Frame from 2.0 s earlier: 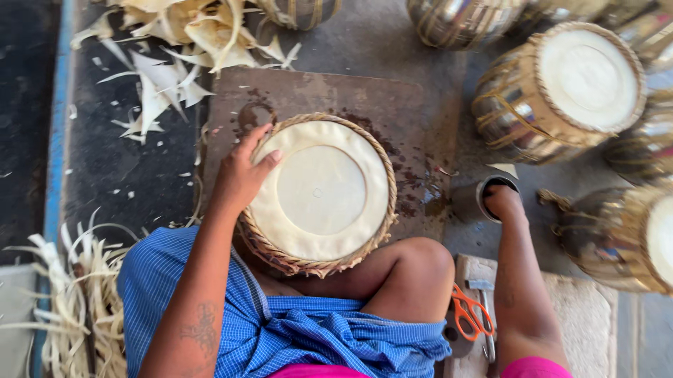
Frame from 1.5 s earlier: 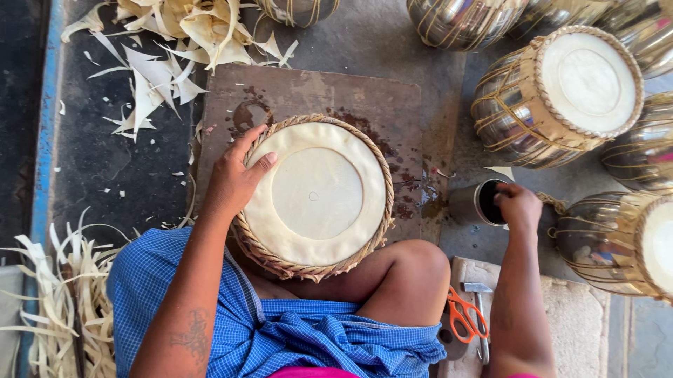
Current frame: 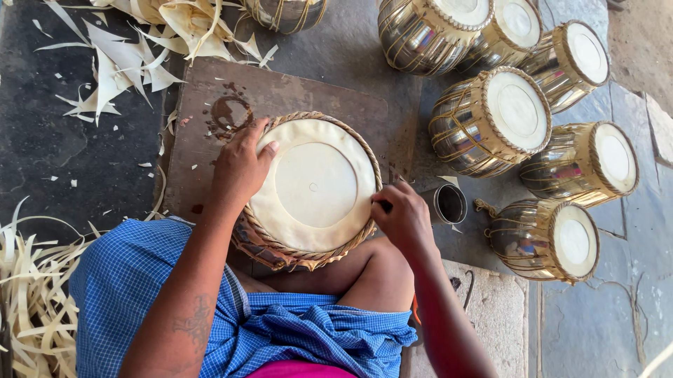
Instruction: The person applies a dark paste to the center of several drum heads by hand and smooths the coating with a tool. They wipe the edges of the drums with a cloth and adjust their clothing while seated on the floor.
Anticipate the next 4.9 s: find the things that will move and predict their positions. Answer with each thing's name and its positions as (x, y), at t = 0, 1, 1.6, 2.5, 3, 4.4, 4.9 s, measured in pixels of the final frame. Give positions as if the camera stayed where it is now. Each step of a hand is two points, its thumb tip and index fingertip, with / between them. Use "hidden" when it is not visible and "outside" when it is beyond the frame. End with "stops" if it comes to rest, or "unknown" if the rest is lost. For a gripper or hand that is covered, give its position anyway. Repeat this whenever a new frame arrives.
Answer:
small dark wet cloth: (385, 206) hidden (387, 166) (385, 173) (361, 243) (381, 182) (376, 227)
left hand: (275, 142)/(263, 118) (274, 146)/(262, 119) (263, 150)/(241, 125) (255, 136)/(255, 125) (246, 143)/(245, 131) (255, 143)/(255, 128) (254, 143)/(252, 129)
right hand: (378, 204)/(378, 197) (348, 145)/(347, 139) (382, 172)/(384, 158) (385, 178)/(380, 167) (378, 245)/(366, 229) (371, 182)/(372, 170) (367, 219)/(370, 216)

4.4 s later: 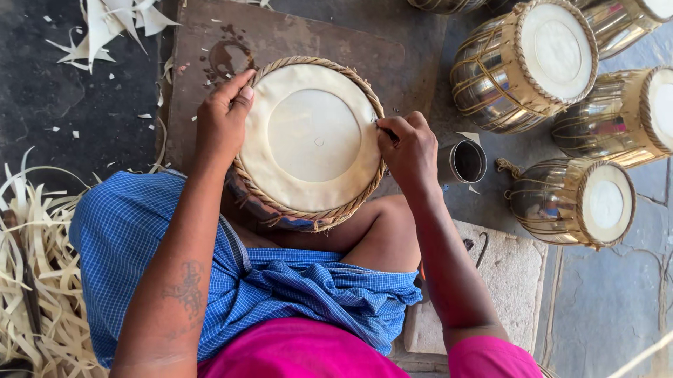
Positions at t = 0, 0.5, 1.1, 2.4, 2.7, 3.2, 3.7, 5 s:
drum with cream skin head and braided rim: (311, 139) (313, 139) (312, 135) (295, 142) (296, 143) (300, 137) (310, 133) (309, 131)
small dark wet cloth: (389, 134) (382, 183) (392, 171) hidden hidden (469, 151) (387, 168) hidden
left hand: (251, 89)/(250, 72) (249, 89)/(247, 73) (248, 87)/(246, 70) (229, 123)/(219, 109) (222, 123)/(215, 108) (229, 117)/(221, 103) (245, 99)/(235, 80) (208, 96)/(234, 85)
right hand: (379, 134)/(380, 120) (372, 174)/(376, 171) (377, 164)/(380, 154) (461, 164)/(463, 157) (455, 169)/(457, 162) (463, 152)/(466, 142) (372, 161)/(373, 148) (274, 216)/(262, 200)

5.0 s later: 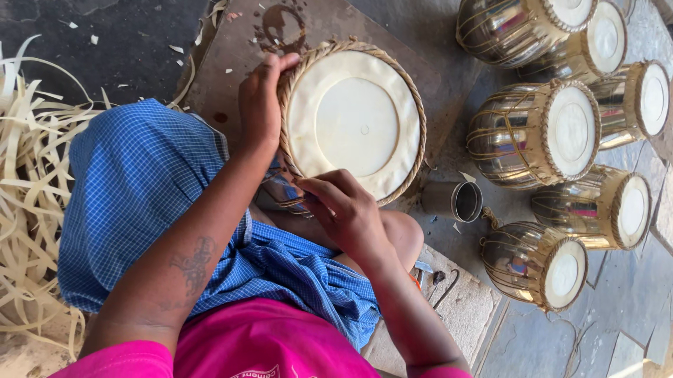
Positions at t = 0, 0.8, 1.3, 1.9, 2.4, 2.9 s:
drum with cream skin head and braided rim: (352, 128) (351, 135) (352, 134) (348, 134) (346, 133) (337, 130)
small dark wet cloth: hidden (346, 41) (389, 57) hidden hidden hidden
left hand: (271, 59)/(294, 56) (252, 64)/(286, 66) (303, 101)/(292, 73) (291, 98)/(285, 74) (286, 99)/(280, 75) (277, 89)/(273, 68)
right hand: (303, 200)/(299, 181) (325, 43)/(334, 26) (378, 59)/(386, 51) (398, 83)/(401, 70) (433, 163)/(438, 154) (412, 167)/(418, 153)

